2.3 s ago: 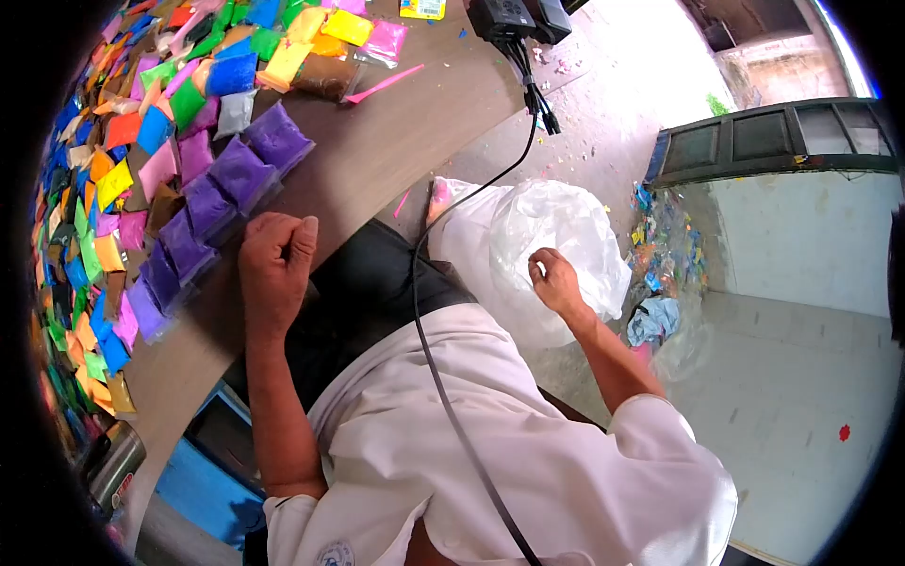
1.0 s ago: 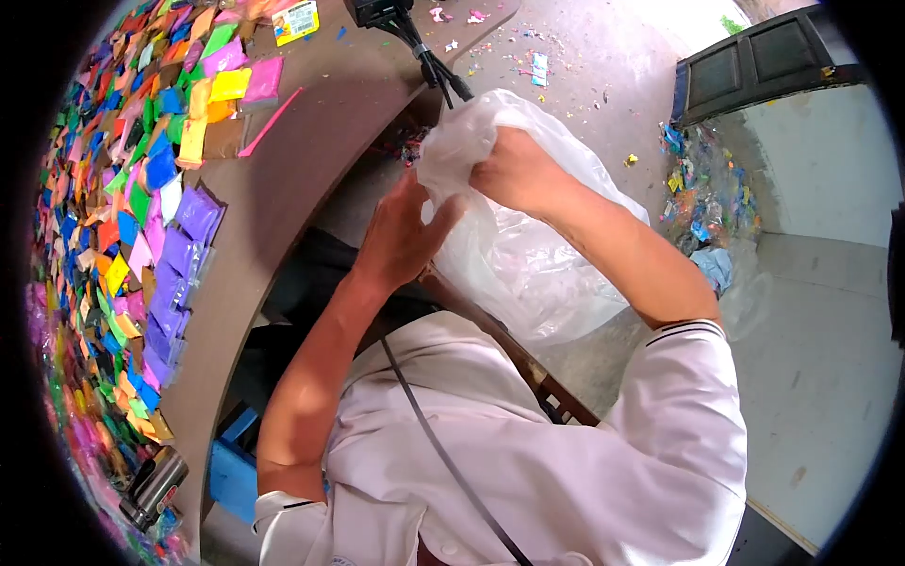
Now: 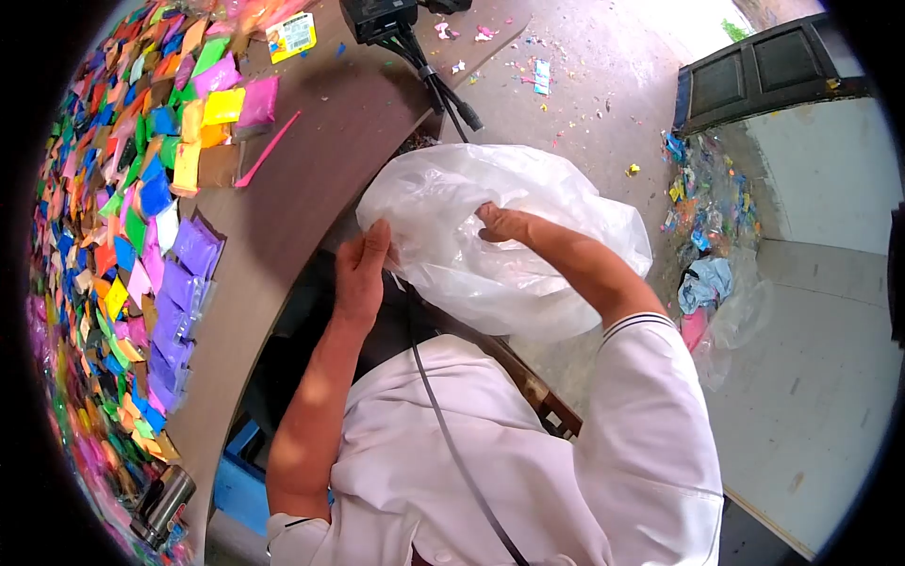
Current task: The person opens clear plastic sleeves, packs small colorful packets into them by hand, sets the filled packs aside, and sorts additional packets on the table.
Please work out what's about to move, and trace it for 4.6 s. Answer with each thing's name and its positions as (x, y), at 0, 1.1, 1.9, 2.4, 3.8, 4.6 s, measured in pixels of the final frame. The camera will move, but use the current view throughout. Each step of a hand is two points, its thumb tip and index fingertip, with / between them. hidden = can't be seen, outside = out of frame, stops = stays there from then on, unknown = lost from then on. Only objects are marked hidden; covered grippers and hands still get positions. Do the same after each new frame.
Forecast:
large white plastic bag: (502, 238) (486, 249) (485, 251) (492, 249) (437, 449) (437, 449)
clear plastic sleeve: hidden hidden hidden hidden (354, 403) (288, 420)
left hand: (378, 220)/(394, 252) (351, 234)/(363, 270) (351, 245)/(370, 272) (351, 237)/(368, 262) (260, 400)/(314, 358) (251, 450)/(278, 452)
right hand: (475, 235)/(472, 218) (464, 284)/(465, 279) (506, 227)/(498, 222) (537, 242)/(522, 226) (359, 375)/(350, 382) (272, 348)/(266, 335)

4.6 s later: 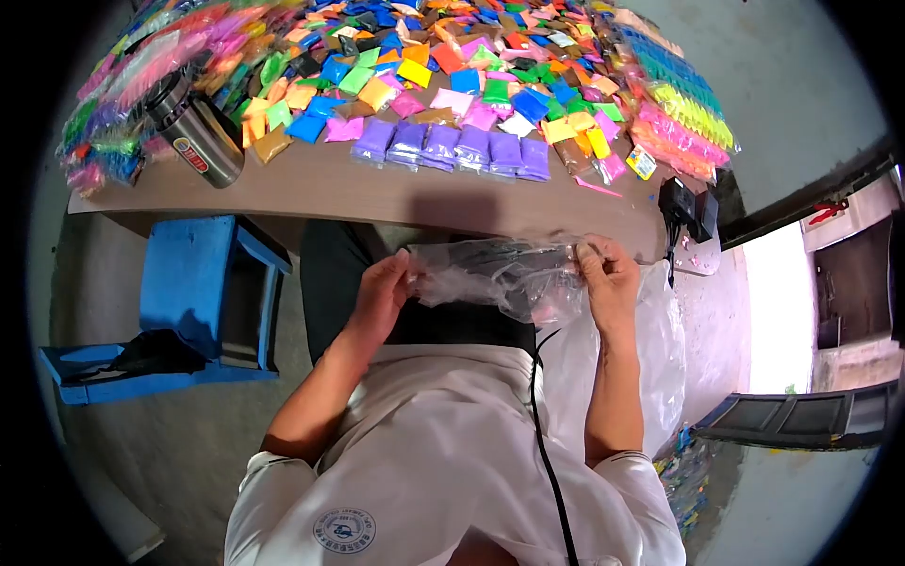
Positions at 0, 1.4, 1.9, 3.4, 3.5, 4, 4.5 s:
clear plastic sleeve: (495, 277) (489, 285) (497, 285) (492, 280) (494, 279) (512, 276) (470, 272)
left hand: (400, 250)/(407, 280) (385, 234)/(385, 273) (414, 242)/(415, 278) (398, 233)/(413, 272) (407, 243)/(427, 276) (447, 272)/(454, 280) (381, 238)/(392, 273)
right hand: (584, 247)/(577, 240) (582, 277)/(582, 242) (503, 312)/(509, 273) (472, 325)/(449, 270) (474, 321)/(450, 266) (467, 314)/(442, 284) (476, 335)/(488, 322)

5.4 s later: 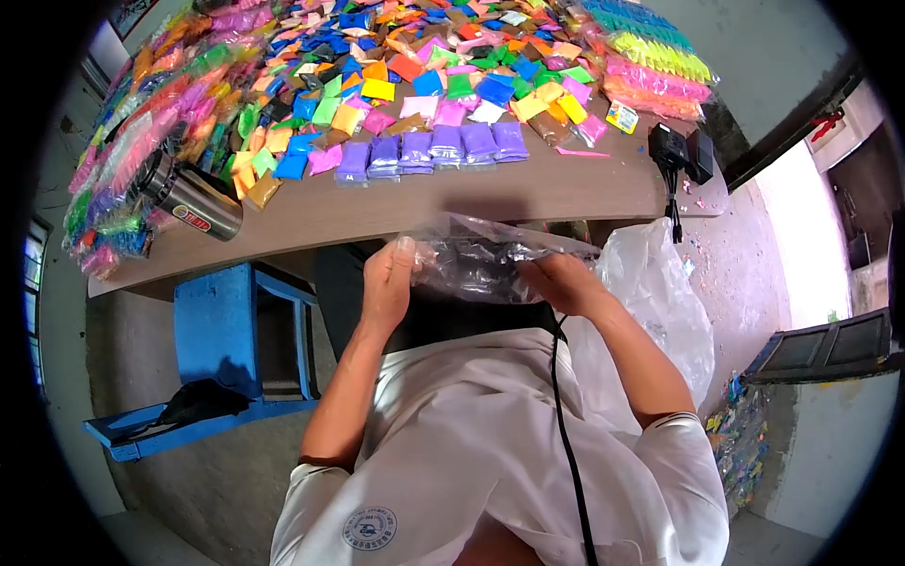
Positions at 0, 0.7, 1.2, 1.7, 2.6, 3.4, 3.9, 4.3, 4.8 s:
clear plastic sleeve: (495, 262) (497, 267) (488, 214) (482, 193) (485, 185) (489, 194) (486, 196) (476, 198) (487, 189)
left hand: (406, 241)/(426, 257) (437, 273)/(441, 287) (408, 202)/(409, 220) (396, 187)/(398, 209) (409, 193)/(409, 199) (403, 196)/(402, 208) (406, 196)/(400, 208) (396, 196)/(399, 208) (410, 200)/(400, 215)
right hand: (525, 270)/(533, 279) (502, 302)/(504, 295) (486, 242)/(486, 236) (435, 197)/(425, 199) (412, 228)/(412, 202) (468, 227)/(468, 214) (412, 214)/(414, 205) (507, 206)/(518, 188) (420, 227)/(413, 200)

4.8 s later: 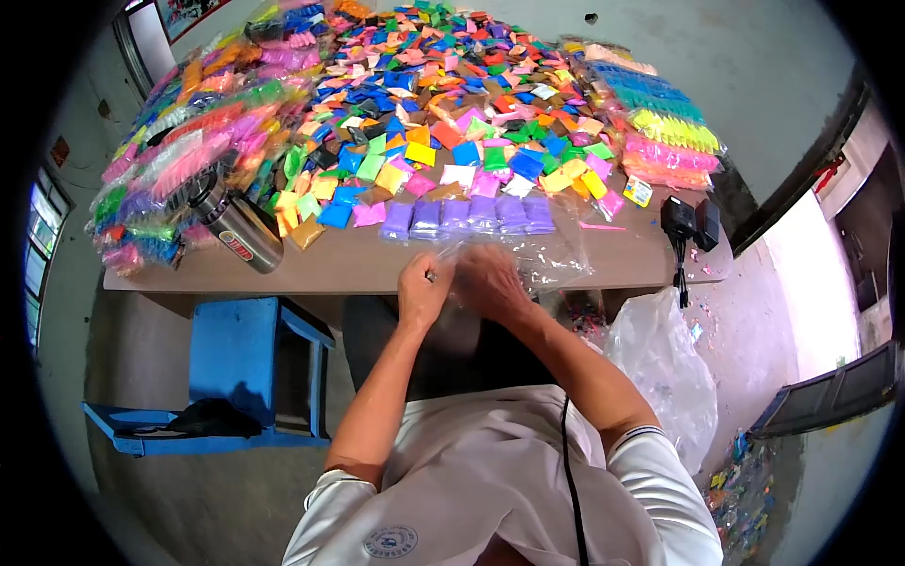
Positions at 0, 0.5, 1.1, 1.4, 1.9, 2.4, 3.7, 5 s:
stack of purple packets: (537, 214) (537, 214) (537, 214) (537, 214) (537, 214) (537, 214) (613, 164) (460, 266)
right hand: (455, 287)/(451, 262) (498, 280)/(505, 267) (457, 287)/(456, 271) (449, 284)/(452, 270) (529, 272)/(525, 267) (557, 182)/(557, 170) (632, 172)/(616, 163) (461, 278)/(475, 265)

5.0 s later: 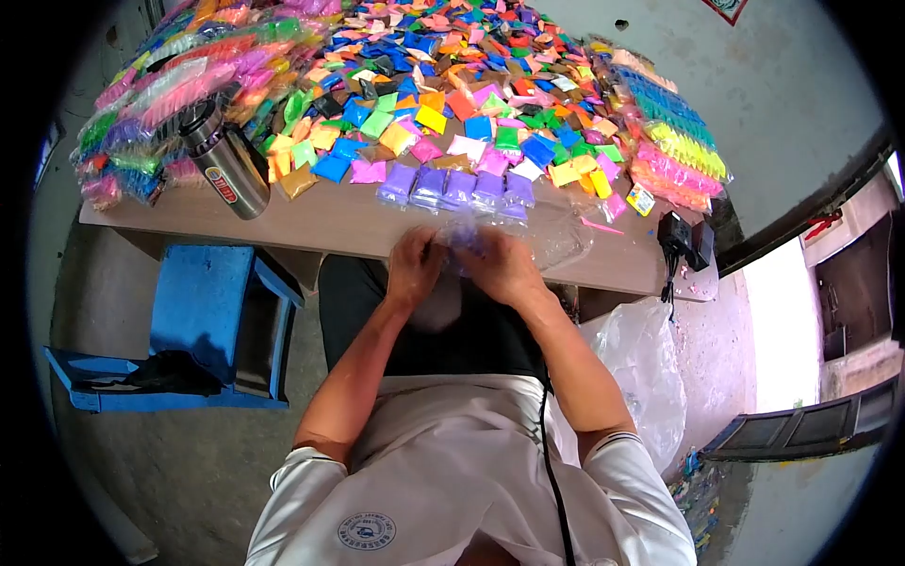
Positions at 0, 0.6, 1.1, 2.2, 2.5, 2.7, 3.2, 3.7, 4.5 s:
stack of purple packets: (462, 241) (461, 251) stops
stack of purple packets: (518, 192) (518, 192) (518, 192) (518, 192) (511, 199) (513, 192) (580, 156) (493, 246) (489, 256)
right hand: (462, 253)/(477, 243) (463, 268)/(468, 252) (459, 274)/(466, 257) (516, 204)/(511, 181) (525, 205)/(513, 181) (521, 215)/(517, 180) (594, 164)/(586, 168) (490, 259)/(504, 245) (502, 272)/(506, 261)

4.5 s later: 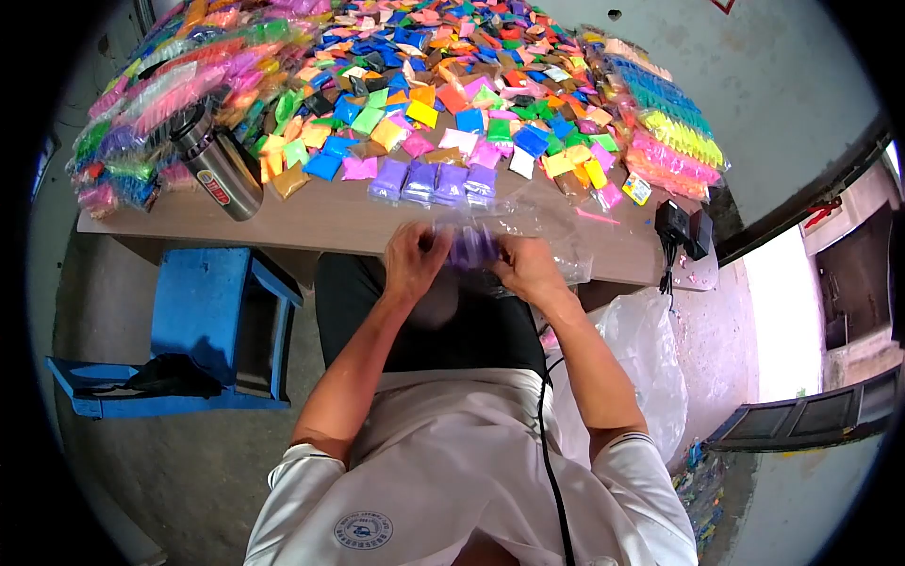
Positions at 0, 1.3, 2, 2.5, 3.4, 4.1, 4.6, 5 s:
clear plastic sleeve: (515, 243) (514, 247) (504, 250) (508, 245) (507, 247) (509, 248) (507, 251) (497, 251)
stack of purple packets: (481, 184) (481, 184) (480, 179) (539, 230) (514, 246) (506, 253) stops
right hand: (496, 264)/(499, 253) (500, 157)/(505, 151) (487, 197)/(482, 169) (541, 239)/(558, 228) (512, 250)/(524, 243) (515, 250)/(524, 256) (471, 162)/(478, 158) (455, 213)/(457, 187)

